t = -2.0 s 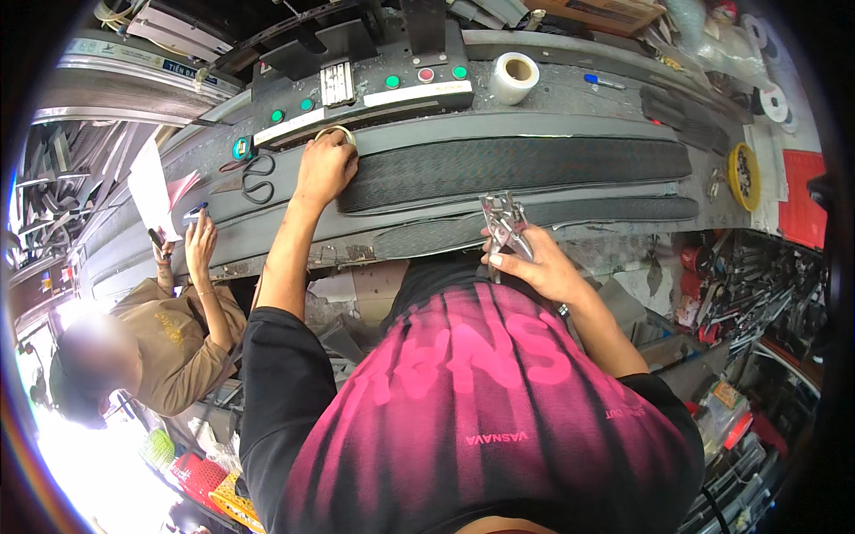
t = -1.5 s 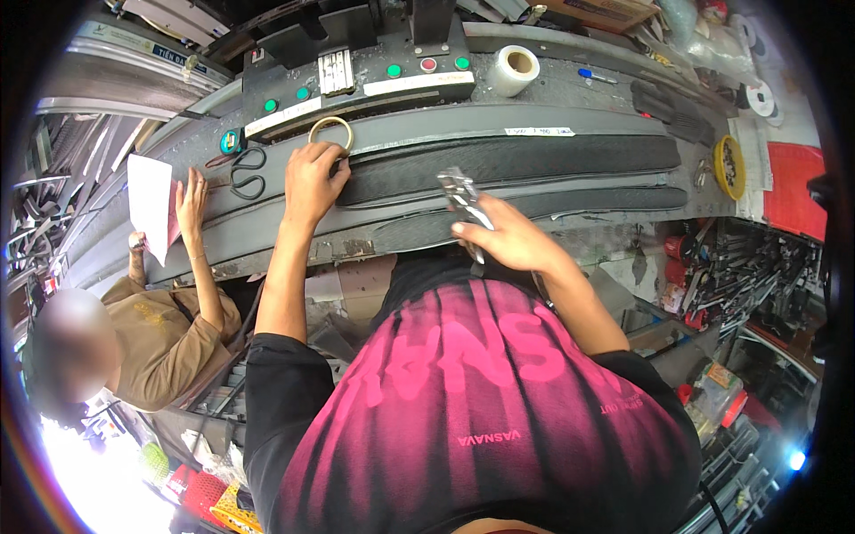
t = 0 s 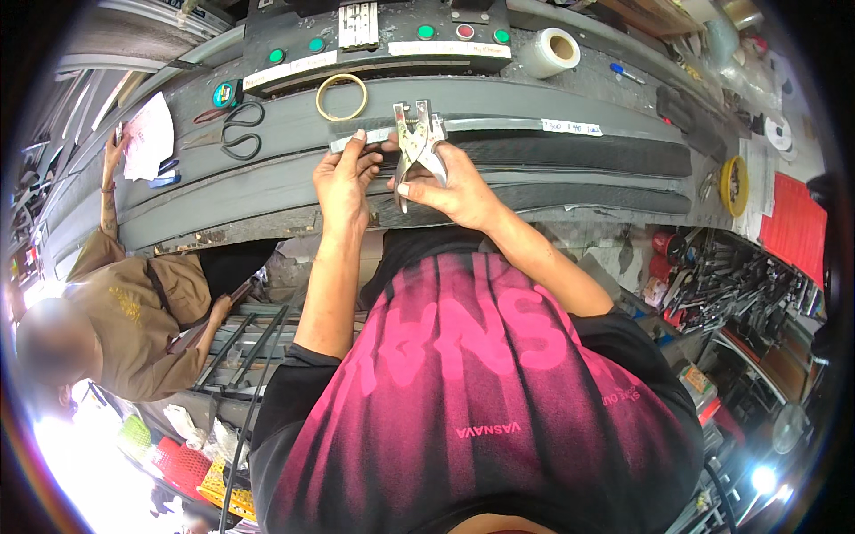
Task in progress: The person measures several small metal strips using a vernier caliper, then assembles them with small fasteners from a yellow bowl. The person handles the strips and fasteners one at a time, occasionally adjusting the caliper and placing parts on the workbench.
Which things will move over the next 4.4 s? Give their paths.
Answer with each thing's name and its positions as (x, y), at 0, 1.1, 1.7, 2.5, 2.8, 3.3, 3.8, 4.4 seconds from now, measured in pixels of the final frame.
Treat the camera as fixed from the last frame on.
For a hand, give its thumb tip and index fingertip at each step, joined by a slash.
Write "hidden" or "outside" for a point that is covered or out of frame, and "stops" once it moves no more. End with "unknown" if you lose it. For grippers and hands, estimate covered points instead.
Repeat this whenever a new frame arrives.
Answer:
metal punch pliers: (418, 146) (401, 175) (396, 158) (398, 160) (397, 159) (397, 160) (393, 156) (489, 184)
left hand: (358, 133)/(362, 140) (363, 134)/(358, 133) (372, 135)/(369, 127) (369, 133)/(367, 124) (368, 132)/(366, 123) (366, 131)/(365, 121) (362, 131)/(359, 125) (352, 124)/(349, 126)
right hand: (400, 188)/(393, 142) (393, 215)/(405, 185) (389, 202)/(400, 171) (394, 203)/(403, 167) (394, 200)/(403, 168) (394, 200)/(403, 168) (395, 198)/(400, 175) (496, 225)/(477, 196)

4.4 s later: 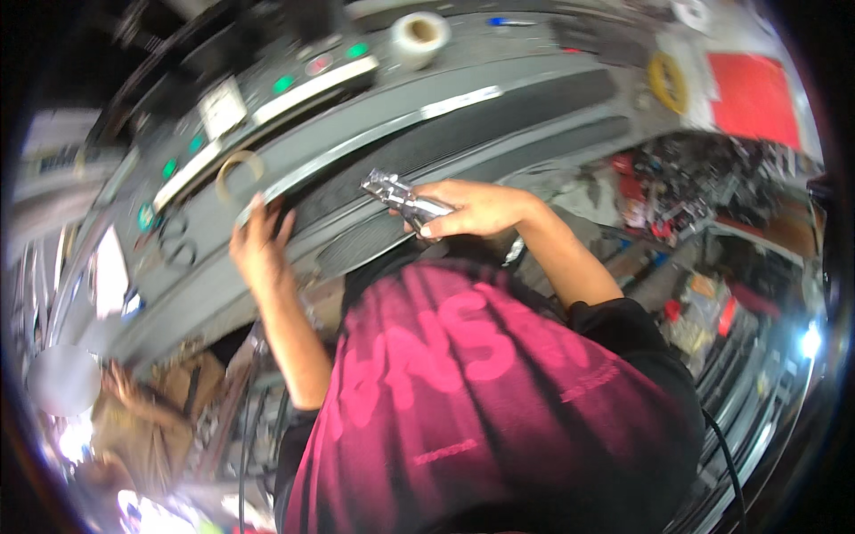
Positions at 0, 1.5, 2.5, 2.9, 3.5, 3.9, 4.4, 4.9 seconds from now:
metal punch pliers: (401, 200) (558, 103) (442, 148) (608, 115) (621, 82) (624, 80) (637, 87) (637, 87)
wide dark pleated mesh strip: (434, 136) (437, 121) (437, 121) (437, 121) (437, 121) (437, 121) (450, 119) (443, 118)
left hand: (258, 200)/(259, 200) (439, 157)/(418, 142) (425, 220)/(392, 148) (403, 175)/(382, 152) (494, 153)/(474, 139) (515, 145)/(502, 125) (469, 160)/(463, 117) (392, 168)/(374, 116)
right hand: (421, 238)/(397, 215) (537, 122)/(538, 100) (447, 160)/(423, 142) (620, 109)/(611, 109) (625, 83)/(632, 98) (619, 82)/(638, 93) (608, 106)/(609, 72) (599, 96)/(591, 75)

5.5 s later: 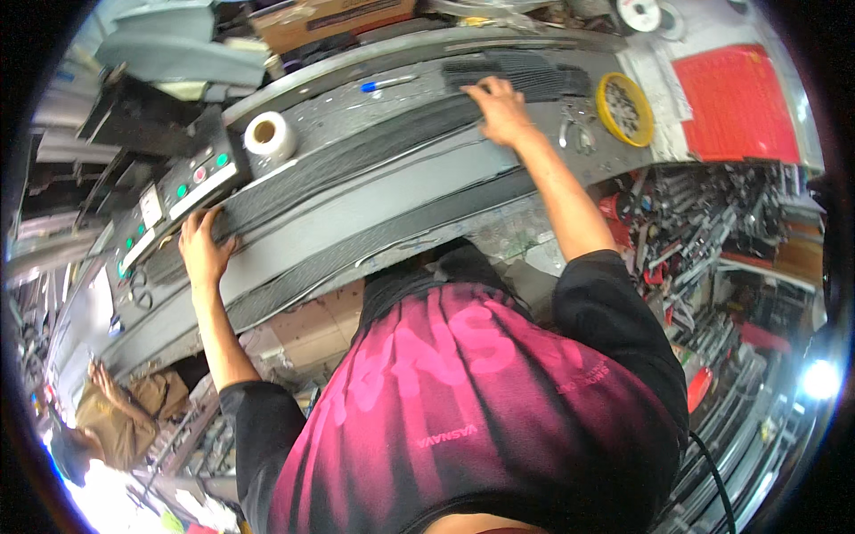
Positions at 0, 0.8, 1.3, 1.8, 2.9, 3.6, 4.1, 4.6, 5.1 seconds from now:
long thin metal needle: hidden hidden hidden (616, 125) (530, 200) (530, 206) (531, 206) (528, 212) (527, 216)
left hand: (228, 239)/(217, 208) (471, 208)/(472, 188) (512, 205)/(513, 163) (511, 203)/(513, 177) (507, 199)/(498, 181) (506, 200)/(496, 181) (506, 200)/(496, 181) (505, 204)/(501, 181) (522, 200)/(515, 176)
right hand: (486, 124)/(466, 92) (537, 197)/(534, 170) (619, 129)/(620, 126) (622, 130)/(624, 133) (546, 214)/(544, 208) (551, 226)/(547, 222) (549, 223)/(545, 219) (548, 231)/(544, 228) (544, 240)/(540, 236)

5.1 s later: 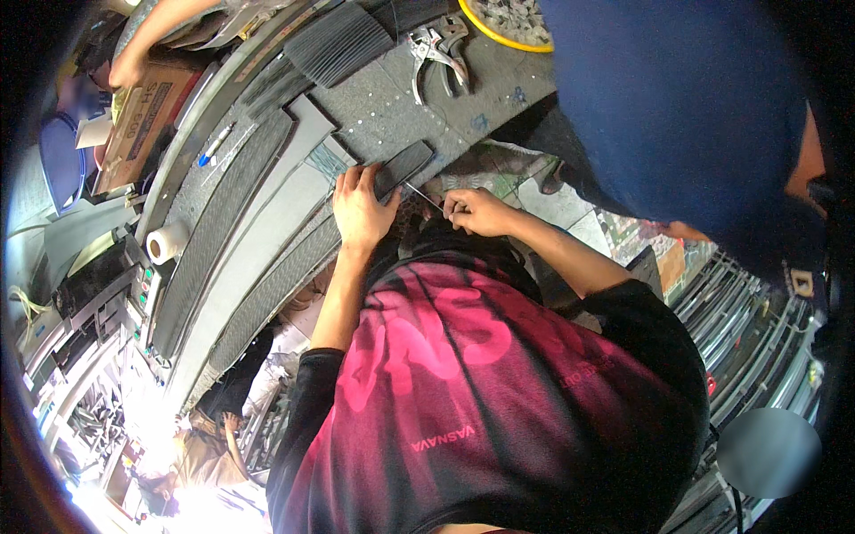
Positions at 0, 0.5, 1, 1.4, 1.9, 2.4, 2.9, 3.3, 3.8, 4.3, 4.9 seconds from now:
long thin metal needle: (425, 196) (422, 198) (424, 198) (423, 199) (424, 195) (427, 198) (427, 200) (418, 196) (415, 191) (407, 191) hidden
left hand: (397, 190)/(376, 166) (396, 184)/(380, 164) (392, 179)/(380, 161) (391, 179)/(379, 162) (396, 183)/(380, 159) (401, 188)/(380, 159) (395, 205)/(395, 193) (397, 201)/(394, 187) (394, 197)/(389, 173) (394, 200)/(391, 191) (395, 192)/(386, 165)
right hand: (454, 219)/(450, 215) (437, 218)/(444, 217) (443, 223)/(447, 221) (437, 223)/(443, 220) (444, 218)/(449, 215) (449, 220)/(452, 216) (446, 220)/(449, 215) (431, 210)/(435, 209) (426, 207)/(433, 207) (418, 195)/(423, 190) (433, 180)/(433, 179)

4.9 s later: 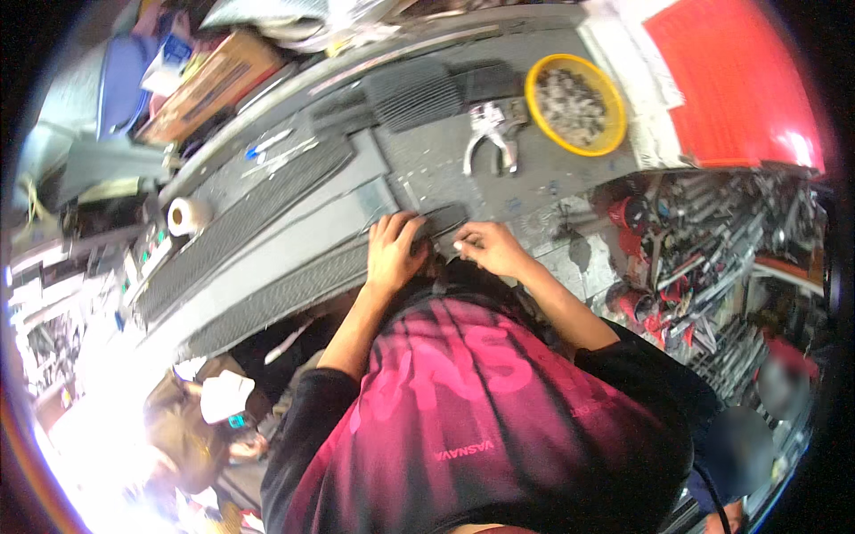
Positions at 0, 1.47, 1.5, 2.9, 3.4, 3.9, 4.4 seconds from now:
narrow dark pleated mesh strip: (317, 276) hidden hidden hidden (306, 299) stops
left hand: (421, 246)/(421, 220) (637, 220)/(632, 216) (637, 222)/(632, 218) (643, 422)/(636, 413) (650, 378)/(644, 376) (583, 298)/(567, 301) (566, 251)/(560, 261)
right hand: (458, 246)/(458, 244) (707, 312)/(703, 306) (703, 318)/(699, 313) (618, 410)/(608, 402) (674, 399)/(654, 390) (738, 399)/(713, 388) (716, 280)/(707, 271)

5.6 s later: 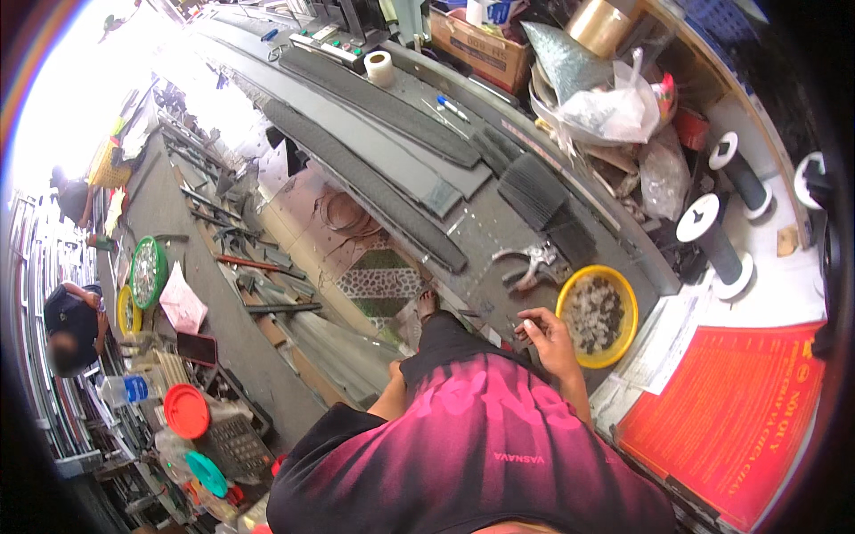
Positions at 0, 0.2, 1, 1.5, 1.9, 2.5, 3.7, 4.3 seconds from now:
long thin flexible black strip: hidden hidden (248, 105) (241, 97) (251, 131) (301, 160) (184, 78) (190, 17)
left hand: (407, 354)/(405, 357) (370, 299)/(374, 300) (255, 125)/(236, 115) (262, 126)/(260, 116) (257, 147)/(252, 145) (341, 184)/(344, 196) (188, 95)/(210, 97) (188, 51)/(204, 41)
right hand: (527, 323)/(521, 319) (497, 283)/(492, 281) (348, 166)/(347, 170) (269, 133)/(273, 122) (288, 139)/(293, 147) (374, 223)/(367, 231) (199, 64)/(199, 50) (173, 21)/(177, 20)

